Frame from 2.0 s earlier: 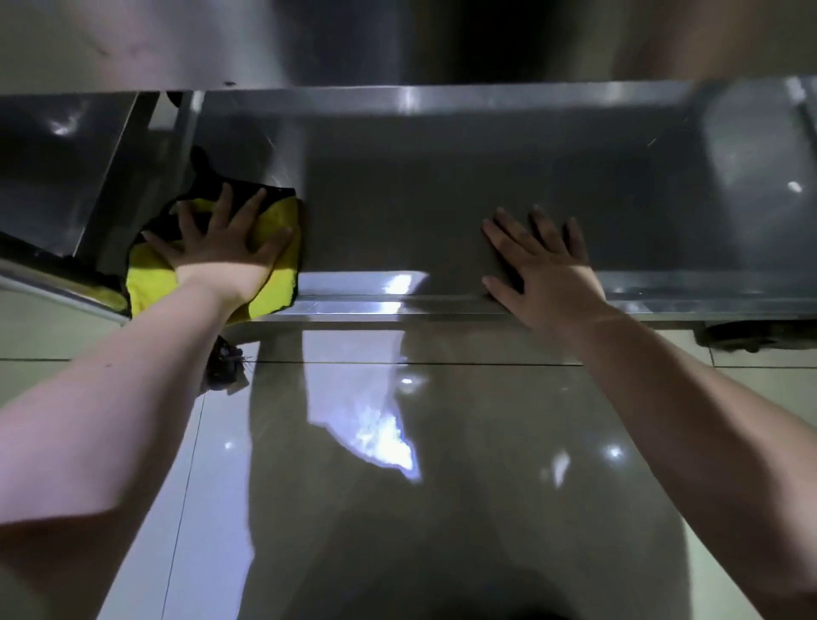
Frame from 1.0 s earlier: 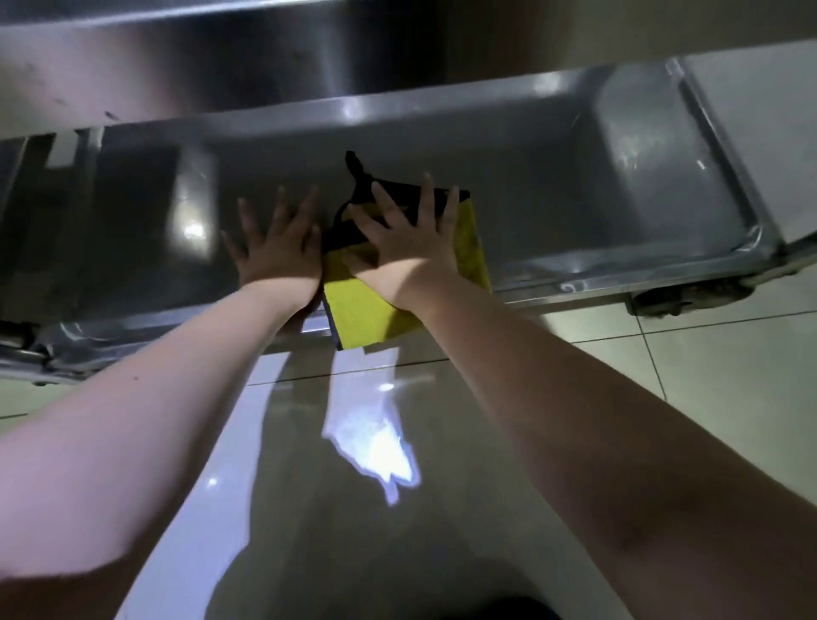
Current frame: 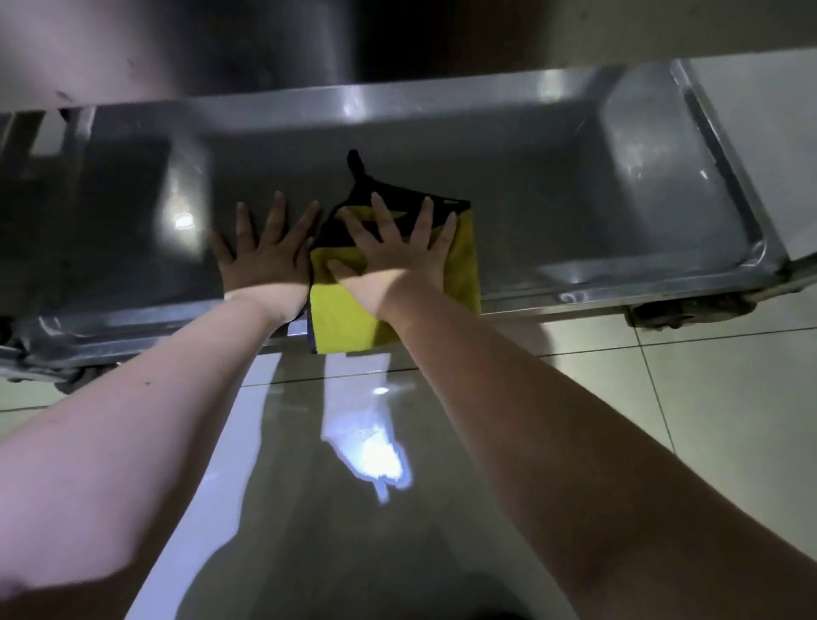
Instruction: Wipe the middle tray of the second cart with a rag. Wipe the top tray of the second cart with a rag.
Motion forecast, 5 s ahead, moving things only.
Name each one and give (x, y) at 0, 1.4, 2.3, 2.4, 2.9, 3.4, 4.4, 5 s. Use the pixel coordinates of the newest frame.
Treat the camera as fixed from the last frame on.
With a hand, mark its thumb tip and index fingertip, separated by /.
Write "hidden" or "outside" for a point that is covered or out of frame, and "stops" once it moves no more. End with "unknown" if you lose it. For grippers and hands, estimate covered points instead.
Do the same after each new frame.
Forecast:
yellow rag with black trim: (393, 271) (396, 250) (105, 375) outside hidden hidden hidden hidden
left hand: (307, 241)/(311, 202) (370, 311)/(372, 284) outside/(27, 363) outside unknown
right hand: (334, 261)/(352, 209) (429, 326)/(428, 284) (134, 359)/(125, 312) outside unknown

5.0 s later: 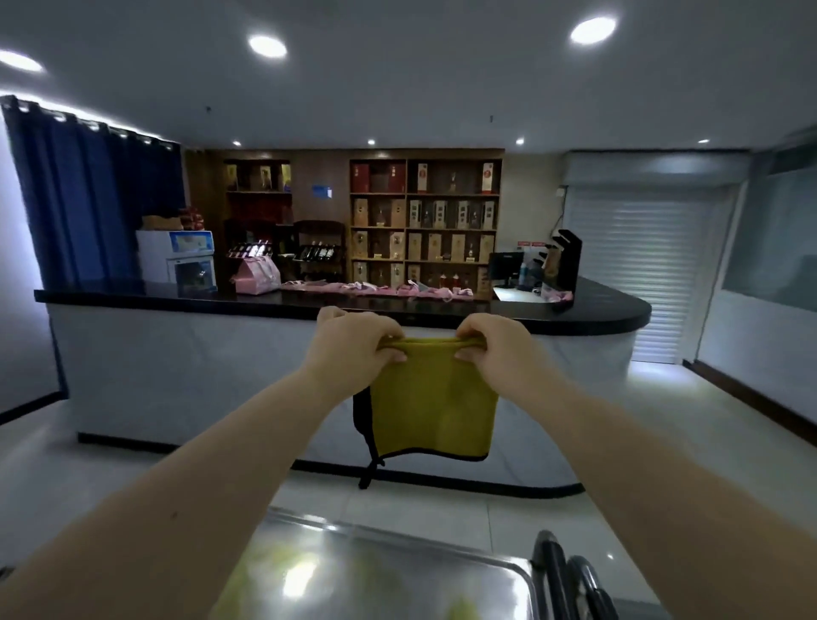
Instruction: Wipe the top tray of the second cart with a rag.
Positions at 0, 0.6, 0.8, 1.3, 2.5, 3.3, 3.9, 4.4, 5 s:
yellow rag with black trim: (428, 398) (413, 468) (400, 508) (385, 574) (453, 610) (450, 615) (464, 572) outside (453, 584)
left hand: (406, 341)/(406, 330) (399, 429)/(400, 423) (388, 479)/(392, 471) (381, 532)/(390, 528) (398, 586)/(401, 559) stops
right hand: (460, 347)/(453, 336) (439, 438)/(438, 429) (425, 489)/(422, 481) (423, 555)/(417, 549) (419, 619)/(435, 586) (415, 610)/(431, 579) (434, 561)/(450, 537) outside (421, 571)/(441, 550)

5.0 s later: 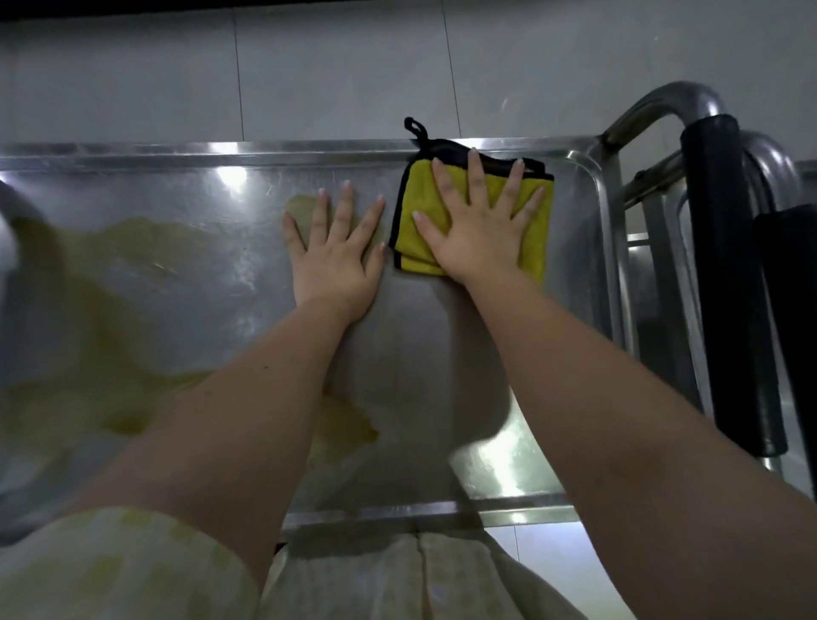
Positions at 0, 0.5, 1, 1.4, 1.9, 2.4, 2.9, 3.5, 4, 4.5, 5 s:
yellow rag with black trim: (474, 215) (466, 435) (469, 437) (585, 441) (554, 294) (520, 335) (495, 287) (479, 302) (403, 435) (386, 311) (364, 336)
left hand: (379, 238)/(375, 194) (381, 241)/(378, 197) (417, 300)/(424, 254) (421, 299)/(426, 253) (418, 298)/(421, 254) (417, 295)/(421, 251) (412, 291)/(414, 247) (300, 287)/(297, 241) (284, 283)/(289, 239) (291, 281)/(291, 235) (277, 278)/(277, 231)
right hand: (416, 209)/(443, 159) (407, 434)/(436, 374) (411, 430)/(440, 372) (534, 432)/(561, 377) (496, 297)/(509, 239) (460, 362)/(473, 299) (440, 306)/(450, 244) (419, 318)/(434, 259) (338, 451)/(352, 390) (326, 322)/(344, 269) (310, 340)/(319, 293)

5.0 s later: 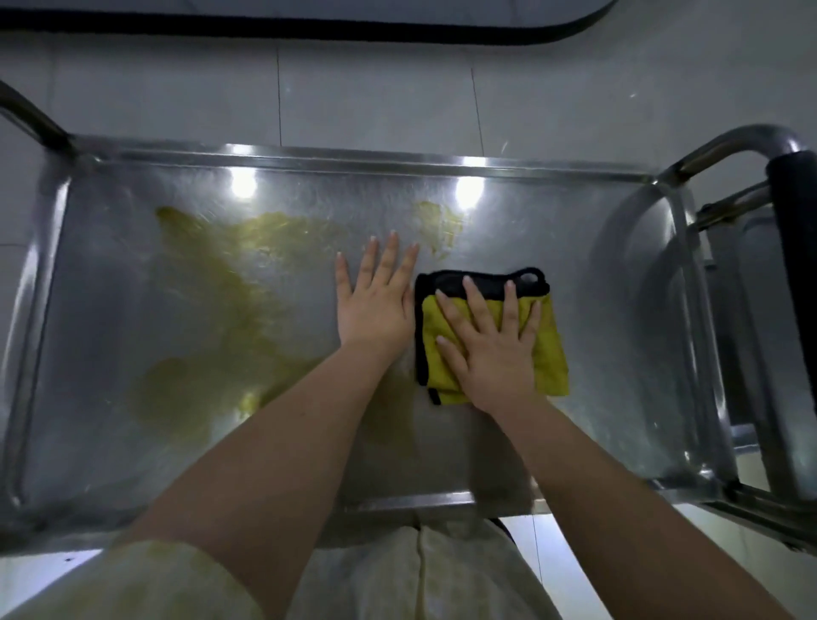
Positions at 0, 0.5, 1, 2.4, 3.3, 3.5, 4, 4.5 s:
yellow rag with black trim: (490, 336) (483, 272) (465, 377) (446, 244) (532, 247) (461, 230) (668, 232) (469, 276)
left hand: (410, 280)/(410, 238) (377, 276)/(372, 232) (368, 276)/(371, 231) (371, 274)/(370, 229) (406, 254)/(397, 213) (396, 257)/(385, 212) (408, 250)/(393, 209) (390, 249)/(384, 208)
right hand: (439, 338)/(443, 297) (433, 261)/(442, 220) (410, 370)/(411, 325) (397, 228)/(414, 187) (484, 225)/(508, 188) (407, 222)/(416, 180) (630, 207)/(655, 184) (418, 278)/(428, 233)

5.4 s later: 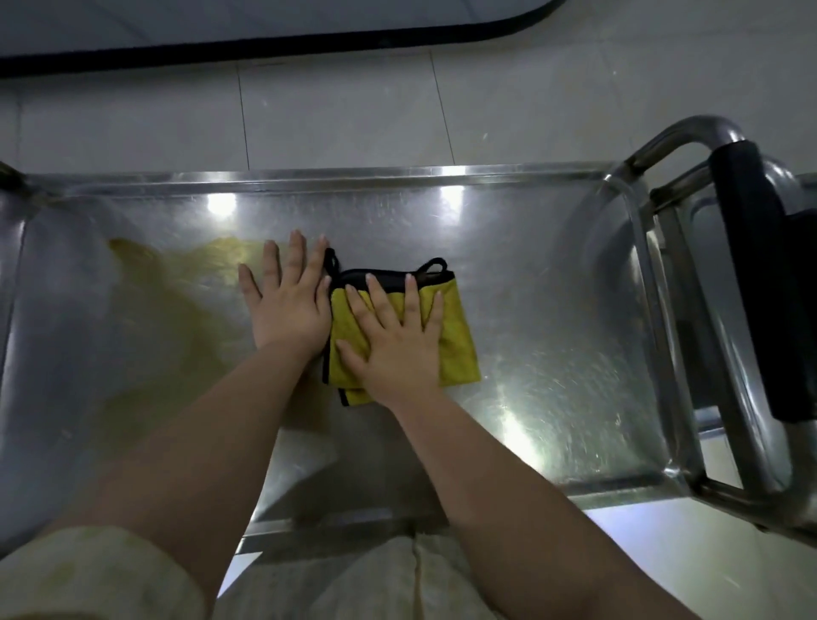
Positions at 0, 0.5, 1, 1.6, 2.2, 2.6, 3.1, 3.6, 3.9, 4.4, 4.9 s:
yellow rag with black trim: (401, 335) (629, 345) (397, 399) (543, 413) (591, 420) (506, 454) (356, 453) (354, 452) (342, 457) (319, 477) (300, 294)
left hand: (322, 276)/(315, 237) (328, 277)/(320, 237) (311, 280)/(305, 240) (330, 282)/(321, 241) (331, 282)/(324, 242) (330, 289)/(319, 248) (285, 298)/(287, 260) (168, 401)/(166, 356) (157, 369)/(160, 323) (167, 346)/(173, 300) (178, 326)/(183, 279)
right hand: (341, 343)/(353, 290) (590, 323)/(621, 291) (344, 416)/(353, 358) (488, 401)/(517, 355) (545, 413)/(573, 363) (446, 464)/(463, 406) (295, 479)/(303, 414) (292, 482)/(304, 415) (282, 481)/(297, 416) (259, 490)/(280, 430) (243, 296)/(263, 245)

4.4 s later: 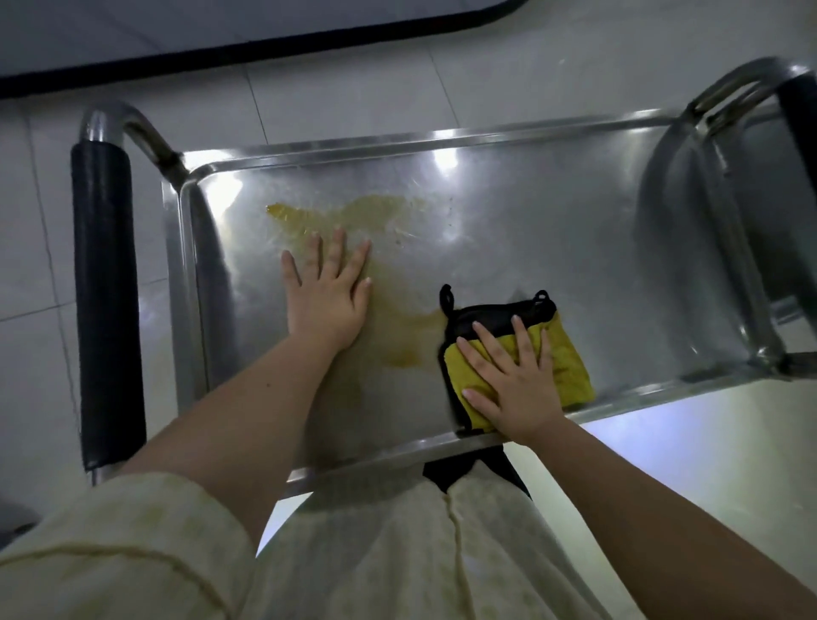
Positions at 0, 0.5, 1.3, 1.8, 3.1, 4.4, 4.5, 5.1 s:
yellow rag with black trim: (514, 366) (464, 221) (457, 300) (428, 218) (450, 336) (403, 265) (403, 270) (367, 245)
left hand: (365, 275)/(360, 237) (370, 257)/(365, 219) (349, 251)/(335, 211) (352, 246)/(336, 209) (352, 245)/(338, 209) (450, 242)/(417, 205) (452, 254)/(411, 217) (428, 238)/(391, 197)
right hand: (463, 386)/(463, 339) (415, 228)/(422, 185) (412, 325)/(404, 282) (386, 250)/(378, 207) (407, 362)/(398, 316) (476, 275)/(474, 236) (472, 269)/(468, 232) (422, 213)/(415, 179)

